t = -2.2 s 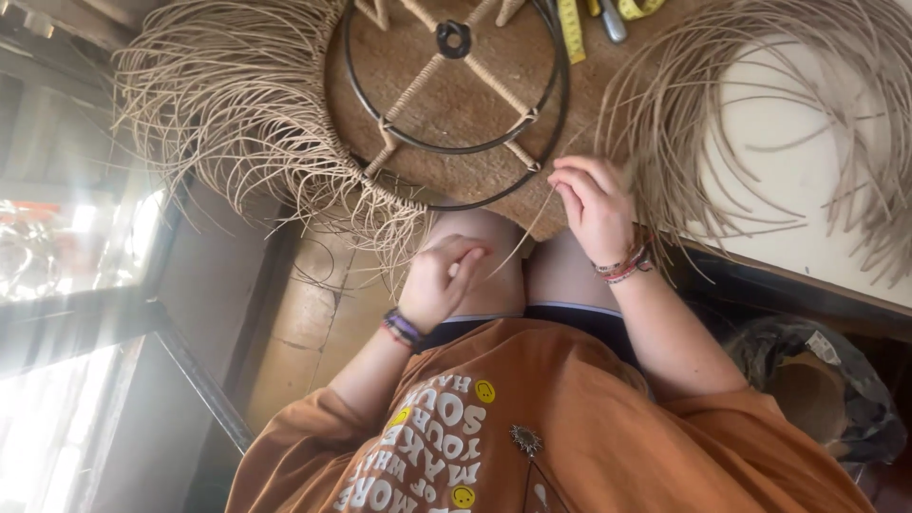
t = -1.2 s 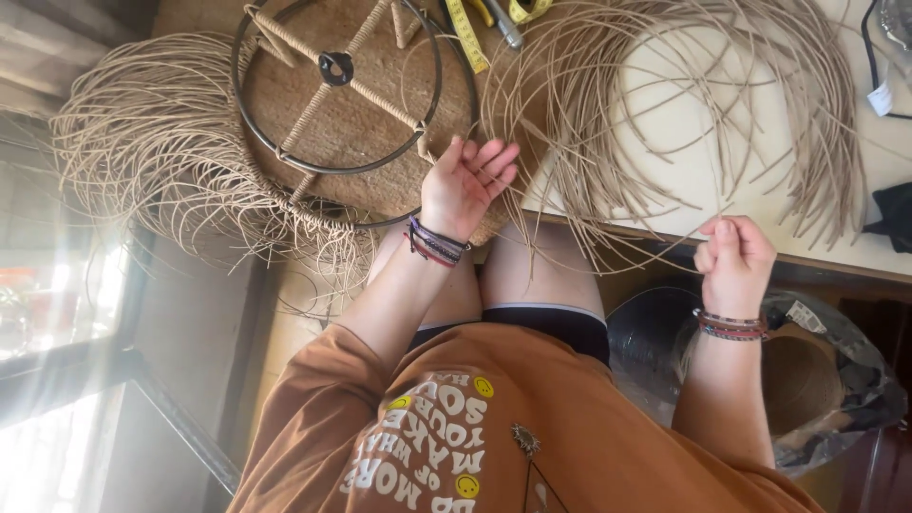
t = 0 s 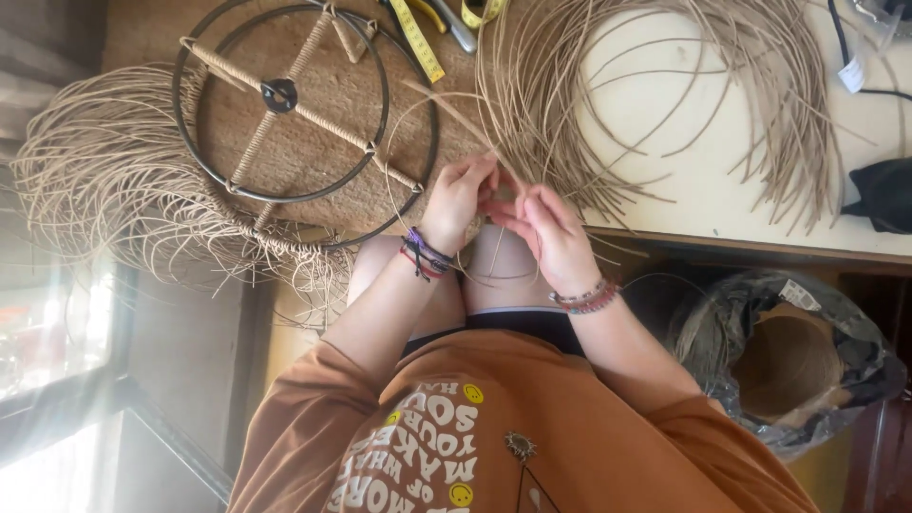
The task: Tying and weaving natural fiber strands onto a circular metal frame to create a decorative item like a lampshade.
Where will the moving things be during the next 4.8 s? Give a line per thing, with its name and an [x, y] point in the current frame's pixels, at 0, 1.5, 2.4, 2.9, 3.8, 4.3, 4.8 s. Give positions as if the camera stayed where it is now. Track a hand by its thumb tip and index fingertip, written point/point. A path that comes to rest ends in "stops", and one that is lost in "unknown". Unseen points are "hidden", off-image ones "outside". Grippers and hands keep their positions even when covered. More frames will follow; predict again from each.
tan fiber strand: [496, 282] [517, 321] [499, 295] [514, 289] [355, 234] [388, 262] [377, 248]
left hand: [487, 153]/[492, 183] [498, 258]/[535, 238] [456, 214]/[472, 215] [390, 174]/[406, 165] [374, 272]/[332, 237] [408, 305]/[403, 314] [357, 224]/[334, 190]
right hand: [530, 198]/[523, 214] [530, 280]/[520, 291] [539, 286]/[525, 291] [543, 297]/[545, 317] [355, 235]/[358, 231] [404, 280]/[385, 275] [389, 253]/[386, 249]

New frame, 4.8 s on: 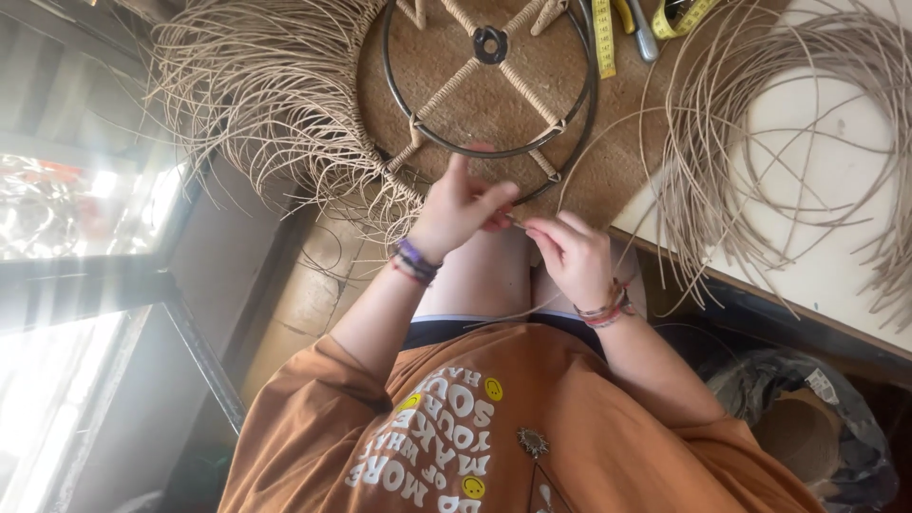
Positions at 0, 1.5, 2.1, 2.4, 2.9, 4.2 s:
tan fiber strand: [514, 221] [479, 212] [452, 226] [430, 222] [440, 234] hidden
left hand: [511, 192]/[490, 151] [376, 141]/[393, 181] [414, 242]/[423, 275] [410, 242]/[414, 274] [417, 249]/[444, 287] [676, 205]/[691, 212]
right hand: [527, 229]/[524, 224] [497, 231]/[509, 243] [479, 231]/[478, 206] [443, 213]/[477, 215] [521, 235]/[518, 216] [819, 301]/[795, 285]

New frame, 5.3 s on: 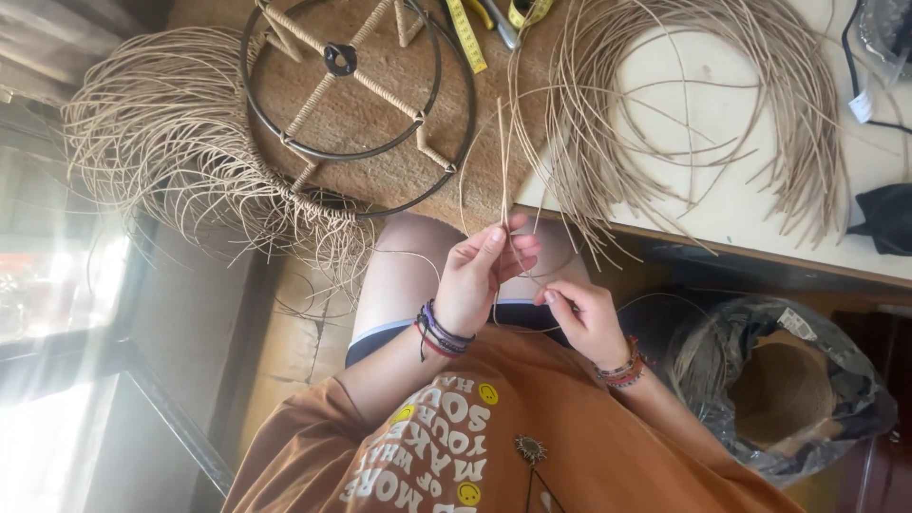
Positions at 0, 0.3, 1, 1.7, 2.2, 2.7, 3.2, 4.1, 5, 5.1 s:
tan fiber strand: [534, 325] [532, 324] [524, 277] [480, 293] [400, 243] [418, 212] [408, 214] [392, 227] stops
left hand: [503, 230]/[523, 219] [503, 232]/[524, 225] [445, 154]/[461, 143] [413, 243]/[433, 237] [389, 241]/[373, 213] [411, 267]/[402, 266] [396, 193]/[402, 193] [354, 280]/[355, 232] [283, 160]/[305, 190] [280, 157]/[303, 188]
right hand: [548, 289]/[536, 300] [544, 290]/[532, 305] [532, 291]/[528, 305] [517, 273]/[498, 276] [386, 203]/[393, 209] [437, 231]/[417, 226] [418, 223]/[412, 205] [408, 231]/[398, 233] [415, 234]/[431, 247] [414, 230]/[429, 243]

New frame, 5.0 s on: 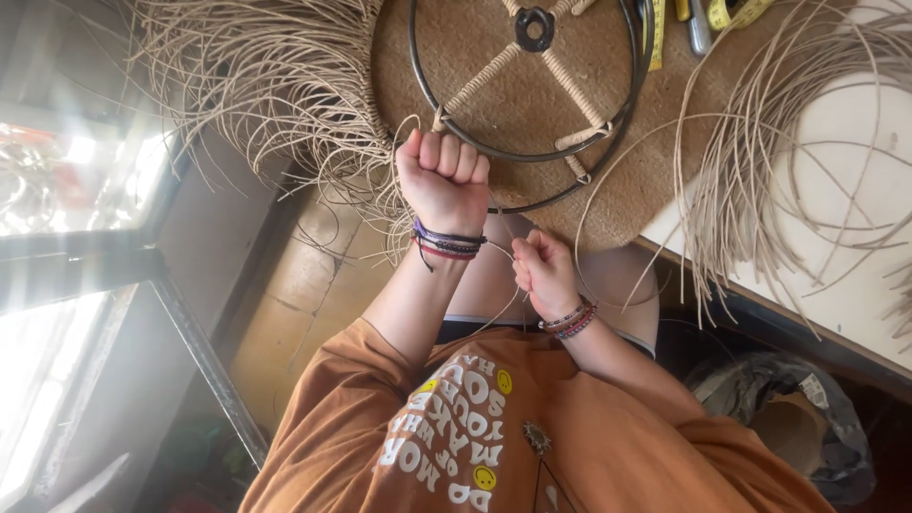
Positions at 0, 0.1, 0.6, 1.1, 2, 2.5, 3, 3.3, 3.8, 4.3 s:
tan fiber strand: [502, 235] [502, 235] [484, 235] [448, 227] hidden hidden hidden hidden hidden hidden
tan fiber strand: hidden hidden hidden hidden [695, 133] [709, 165] [725, 210] [755, 143] [724, 164] [741, 275]
left hand: [415, 134]/[428, 174] [414, 131]/[427, 172] [448, 260]/[461, 290] [415, 237]/[419, 273] [504, 257]/[492, 272] [683, 237]/[705, 234] [718, 130]/[718, 130] [709, 190]/[730, 127] [724, 228]/[741, 211] [674, 199]/[699, 210]
right hand: [515, 239]/[529, 258] [514, 233]/[527, 252] [493, 290]/[496, 287] [458, 219]/[485, 215] [673, 193]/[694, 196] [737, 231]/[731, 226] [809, 264]/[805, 258] [795, 193]/[799, 192] [766, 169]/[774, 166] [816, 296]/[816, 289]

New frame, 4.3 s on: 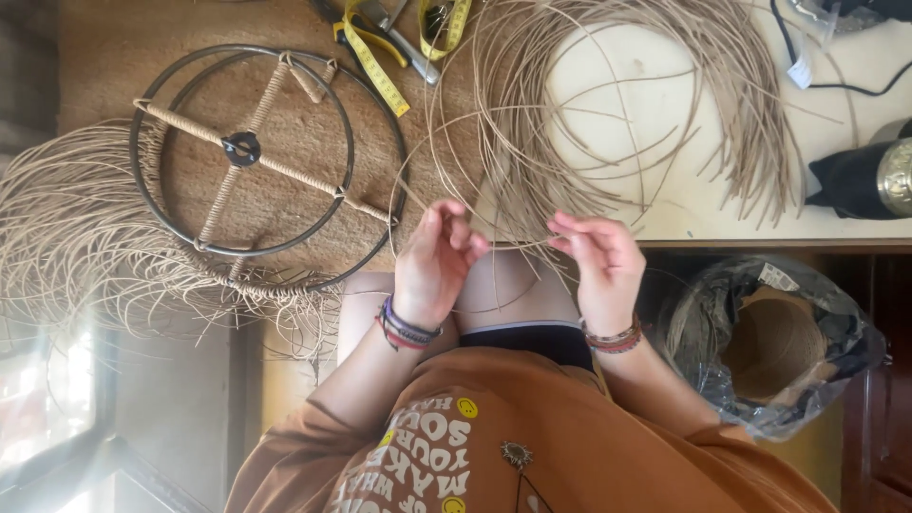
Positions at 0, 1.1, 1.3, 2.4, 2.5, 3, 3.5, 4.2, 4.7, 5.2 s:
tan fiber strand: [513, 245] [515, 325] [513, 338] [535, 317] [531, 317] [491, 359] [331, 276] [349, 294] [340, 285] [337, 298]
left hand: [430, 210]/[459, 207] [422, 280]/[440, 259] [446, 276]/[463, 252] [399, 190]/[413, 173] [398, 196]/[413, 178] [314, 355]/[345, 365] [344, 316]/[310, 285] [377, 348]/[376, 351] [317, 279]/[309, 248] [318, 340]/[312, 312]
right hand: [575, 235]/[571, 229] [544, 330]/[535, 328] [533, 334]/[525, 334] [551, 328]/[555, 346] [551, 327]/[555, 345] [534, 345]/[518, 347] [335, 278]/[330, 273] [369, 319]/[345, 305] [359, 290]/[357, 286] [358, 297]/[352, 301]

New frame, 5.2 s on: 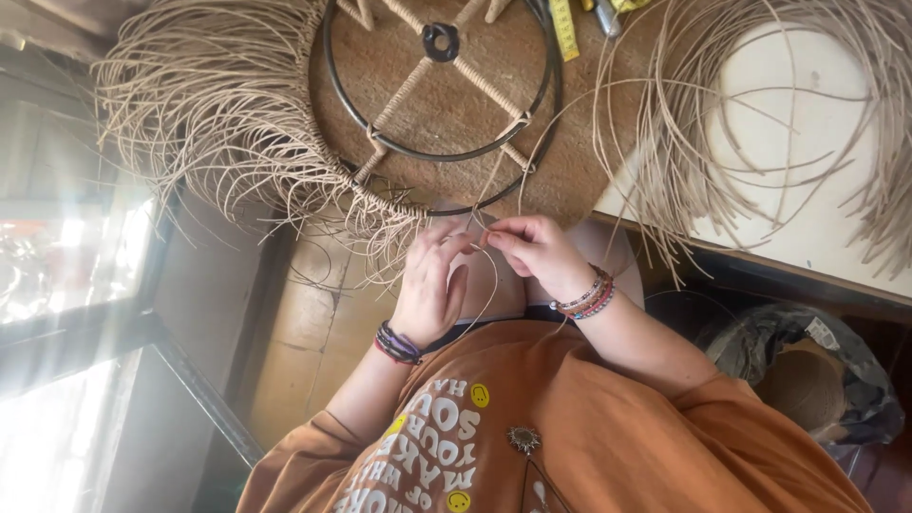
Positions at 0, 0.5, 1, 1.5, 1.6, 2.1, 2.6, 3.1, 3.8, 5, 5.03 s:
tan fiber strand: [480, 228] [467, 228] [456, 226] [459, 235] [448, 230] [418, 229] [407, 230] hidden hidden hidden hidden
tan fiber strand: hidden hidden hidden hidden hidden hidden hidden [602, 129] [655, 131] [699, 246] [699, 249]
left hand: [460, 264]/[468, 234] [465, 258]/[471, 236] [362, 169]/[389, 214] [339, 148]/[372, 186] [338, 183]/[375, 222] [377, 247]/[400, 281] [346, 237]/[370, 260] [441, 250]/[432, 269] [642, 197]/[658, 209] [660, 141]/[690, 152] [663, 146]/[693, 155]
right hand: [491, 234]/[481, 237] [476, 233]/[468, 229] [470, 233]/[484, 247] [480, 233]/[491, 249] [476, 244]/[480, 256] [438, 219]/[442, 205] [415, 214]/[449, 210] [616, 177]/[615, 173] [722, 174]/[711, 170] [755, 264]/[726, 251] [749, 265]/[722, 251]

